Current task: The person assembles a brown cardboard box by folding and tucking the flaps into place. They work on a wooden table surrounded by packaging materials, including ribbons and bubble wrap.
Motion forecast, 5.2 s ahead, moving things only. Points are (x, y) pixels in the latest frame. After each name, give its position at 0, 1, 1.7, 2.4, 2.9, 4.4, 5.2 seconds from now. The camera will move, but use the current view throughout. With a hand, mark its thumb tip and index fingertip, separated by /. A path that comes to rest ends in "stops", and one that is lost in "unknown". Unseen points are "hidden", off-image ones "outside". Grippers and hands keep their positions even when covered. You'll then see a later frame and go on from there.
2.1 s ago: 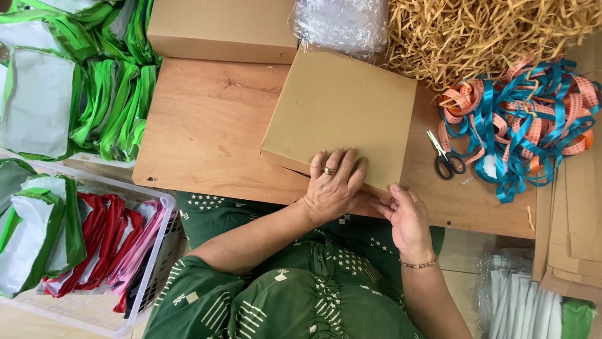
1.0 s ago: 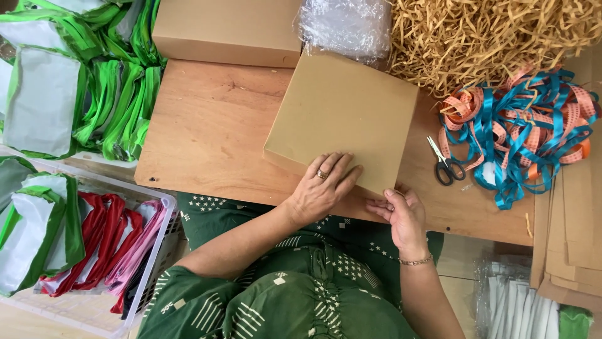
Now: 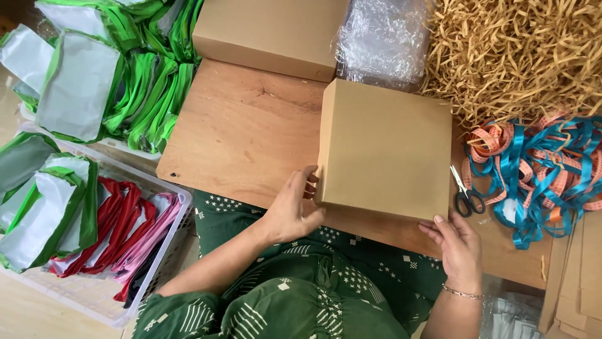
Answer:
left hand: (321, 211)/(317, 169) (327, 189)/(315, 184) (327, 184)/(311, 180) (319, 191)/(318, 151) (315, 182)/(308, 165) (335, 173)/(321, 169) (332, 173)/(319, 170)
right hand: (438, 219)/(436, 207) (423, 227)/(425, 218) (423, 224)/(426, 217) (354, 196)/(359, 169) (351, 196)/(365, 175) (341, 198)/(357, 177) (332, 192)/(352, 175)

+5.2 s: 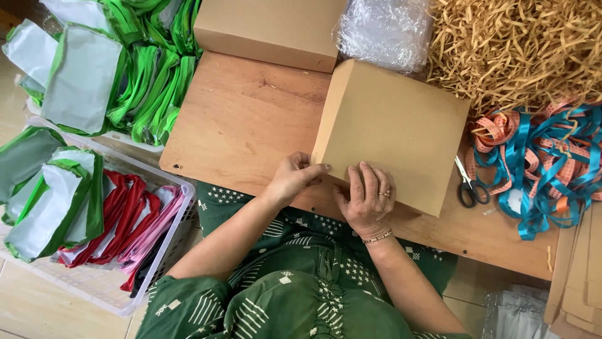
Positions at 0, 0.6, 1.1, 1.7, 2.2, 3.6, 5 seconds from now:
brown cardboard box: (392, 138) (394, 139) (391, 140) (382, 145) (382, 146) (386, 144) (390, 145)
left hand: (332, 165)/(319, 162) (342, 150)/(329, 120) (346, 119)/(333, 90) (346, 108)/(333, 89) (349, 111)/(333, 87) (391, 220)/(390, 154) (401, 203)/(412, 173)
right hand: (331, 184)/(352, 167) (440, 203)/(444, 198) (443, 180)/(457, 172) (437, 158)/(429, 166) (430, 164)/(448, 155) (547, 179)/(553, 176) (536, 194)/(564, 185)

